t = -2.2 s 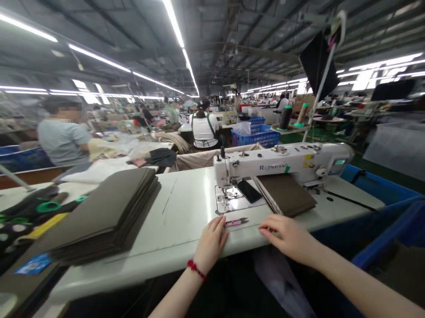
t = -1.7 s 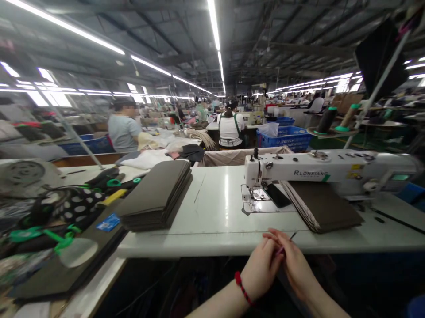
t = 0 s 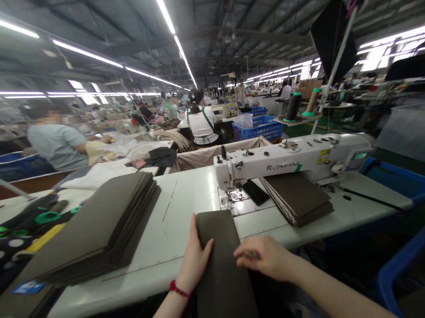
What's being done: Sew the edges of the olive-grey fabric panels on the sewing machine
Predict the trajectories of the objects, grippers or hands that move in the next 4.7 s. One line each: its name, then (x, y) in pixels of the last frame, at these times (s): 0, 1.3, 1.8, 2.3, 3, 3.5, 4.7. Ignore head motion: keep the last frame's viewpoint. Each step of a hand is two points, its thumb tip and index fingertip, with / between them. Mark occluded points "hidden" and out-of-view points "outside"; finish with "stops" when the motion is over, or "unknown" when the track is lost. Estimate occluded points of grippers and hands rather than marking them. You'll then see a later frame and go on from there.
pink thread snips: (251, 255) (240, 221) stops
olive-grey fabric panel: (222, 267) (223, 239) (224, 238) (223, 235) (218, 211) (214, 198) (210, 183)
left hand: (215, 237)/(205, 217) (219, 225)/(223, 210) (219, 224)/(222, 208) unknown
right hand: (243, 262)/(236, 258) (241, 217)/(230, 206) stops

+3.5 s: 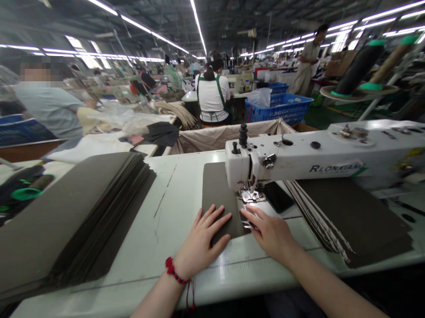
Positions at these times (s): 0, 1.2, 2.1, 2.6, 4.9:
olive-grey fabric panel: (220, 196) (216, 176) (216, 175) (216, 174) (197, 183)
left hand: (227, 236)/(232, 215) (227, 234)/(227, 209) (227, 234)/(226, 208) unknown
right hand: (257, 227)/(243, 210) (257, 228)/(242, 212) (257, 227)/(241, 212) (257, 227)/(242, 212) (260, 229)/(248, 220)

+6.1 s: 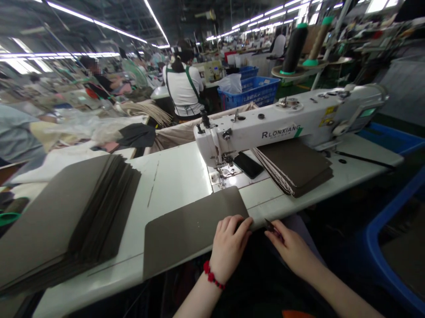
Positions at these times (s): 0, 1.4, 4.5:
pink thread snips: (275, 231) (281, 211) hidden
olive-grey fabric panel: (197, 227) (212, 232) (242, 232)
left hand: (247, 232)/(253, 221) (150, 262)/(154, 249) (233, 237)/(236, 213)
right hand: (269, 233)/(269, 233) (266, 212)/(261, 210) unknown

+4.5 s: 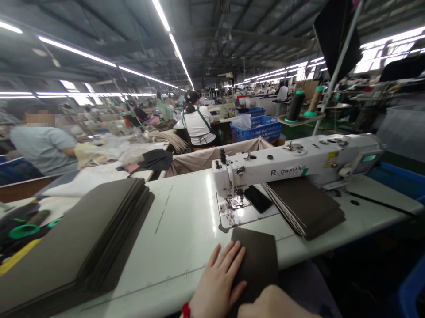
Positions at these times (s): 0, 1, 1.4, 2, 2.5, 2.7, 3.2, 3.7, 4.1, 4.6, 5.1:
olive-grey fabric panel: (251, 274) (214, 279) (219, 257) (223, 251) (223, 252) (223, 250) (223, 245) (220, 235) (217, 222) (214, 205) (210, 194)
left hand: (241, 279)/(245, 249) (207, 265)/(212, 242) (220, 243)/(218, 228) (223, 237)/(225, 215) unknown

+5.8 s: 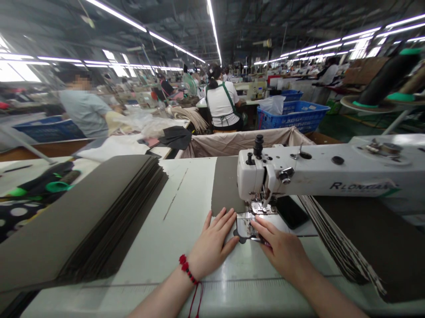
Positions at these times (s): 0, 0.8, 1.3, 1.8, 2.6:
pink thread snips: (261, 239) (262, 239) (263, 239) (271, 240) outside
olive-grey fabric panel: (228, 187) (228, 183) (228, 183) (193, 243) (230, 281)
right hand: (266, 240)/(252, 222) (266, 240)/(252, 222) (267, 241)/(253, 223) (275, 250)/(263, 233) outside

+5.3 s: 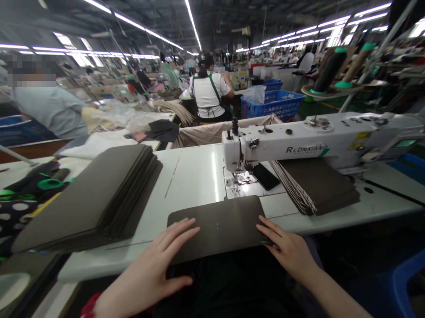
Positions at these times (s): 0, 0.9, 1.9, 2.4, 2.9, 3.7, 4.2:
pink thread snips: (271, 245) (303, 216) (364, 301) outside outside outside outside
olive-grey fabric panel: (217, 227) (226, 262) (278, 270) outside outside outside outside
right hand: (271, 241)/(259, 226) (284, 217)/(281, 215) outside outside outside outside outside

